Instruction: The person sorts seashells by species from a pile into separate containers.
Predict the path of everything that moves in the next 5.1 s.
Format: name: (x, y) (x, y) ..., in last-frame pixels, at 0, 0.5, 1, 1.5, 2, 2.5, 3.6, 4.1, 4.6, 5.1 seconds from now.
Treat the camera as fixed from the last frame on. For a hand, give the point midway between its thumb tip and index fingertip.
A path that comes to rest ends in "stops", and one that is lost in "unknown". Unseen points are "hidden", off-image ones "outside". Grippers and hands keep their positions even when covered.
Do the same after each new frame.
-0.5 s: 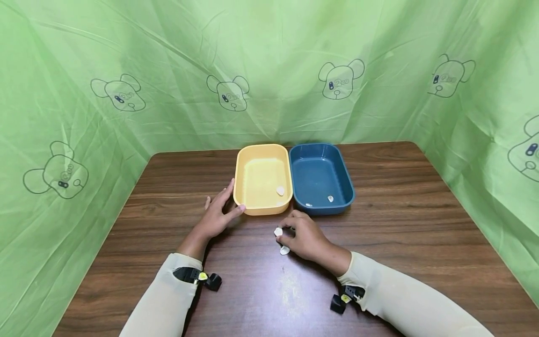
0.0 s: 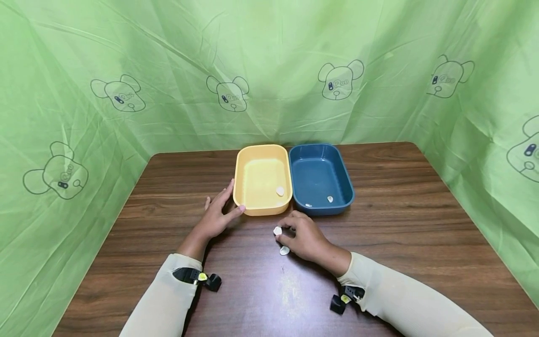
small white seashell: (277, 230) (277, 229) (277, 228) (277, 225) (278, 219) (279, 200) (271, 180) (277, 198) stops
right hand: (276, 236) (275, 234) (274, 232) (276, 229) (276, 222) (277, 202) (269, 181) (273, 170) (275, 174) (281, 184)

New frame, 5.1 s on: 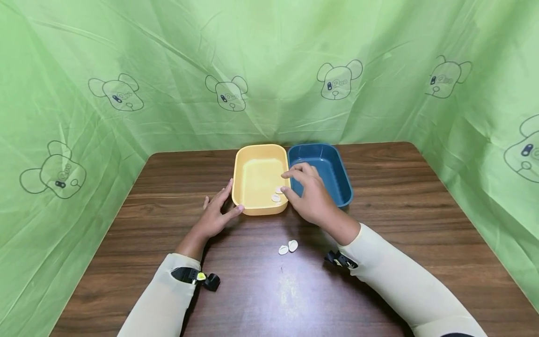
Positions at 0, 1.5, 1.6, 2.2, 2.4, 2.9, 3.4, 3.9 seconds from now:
right hand: (280, 183) (293, 237) (293, 238) (292, 246) (291, 246) stops

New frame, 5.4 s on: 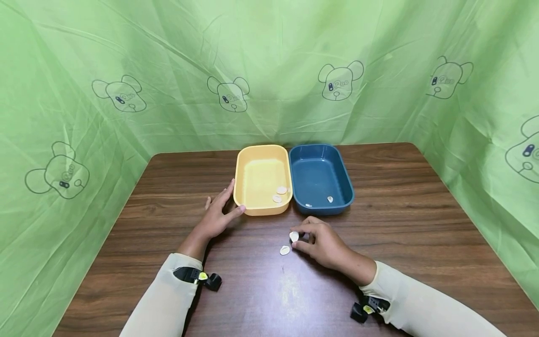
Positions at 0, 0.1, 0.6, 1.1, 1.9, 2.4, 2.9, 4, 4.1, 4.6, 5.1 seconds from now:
round white seashell: (294, 237) (294, 236) (295, 228) (290, 219) (283, 196) (272, 186) (264, 184) (271, 204) stops
right hand: (291, 239) (291, 239) (292, 231) (287, 221) (278, 196) (268, 187) (259, 185) (264, 182) (264, 184) (270, 196) (274, 220)

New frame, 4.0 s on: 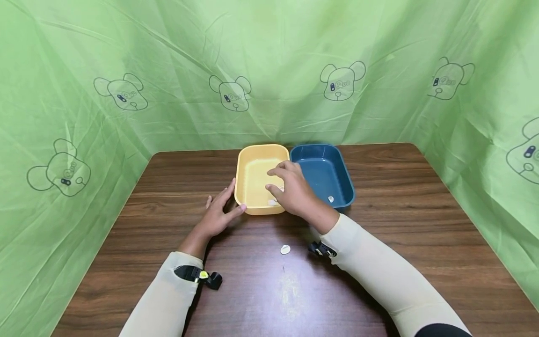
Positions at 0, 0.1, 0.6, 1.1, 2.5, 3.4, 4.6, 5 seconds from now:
right hand: (265, 181) (265, 183) (271, 196) (275, 219) (287, 242) (287, 247) (285, 254) (285, 254)

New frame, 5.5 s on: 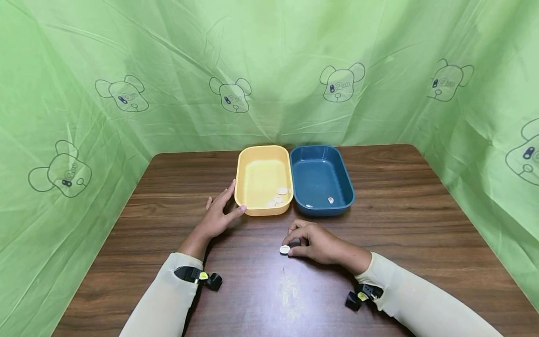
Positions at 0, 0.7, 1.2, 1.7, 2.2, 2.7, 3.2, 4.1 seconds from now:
oval white seashell: (285, 249) (283, 241) (283, 237) (283, 234) (281, 224) (278, 204) (273, 185) (267, 178)
right hand: (284, 253) (283, 247) (284, 242) (283, 239) (281, 228) (277, 208) (270, 187) (265, 179)

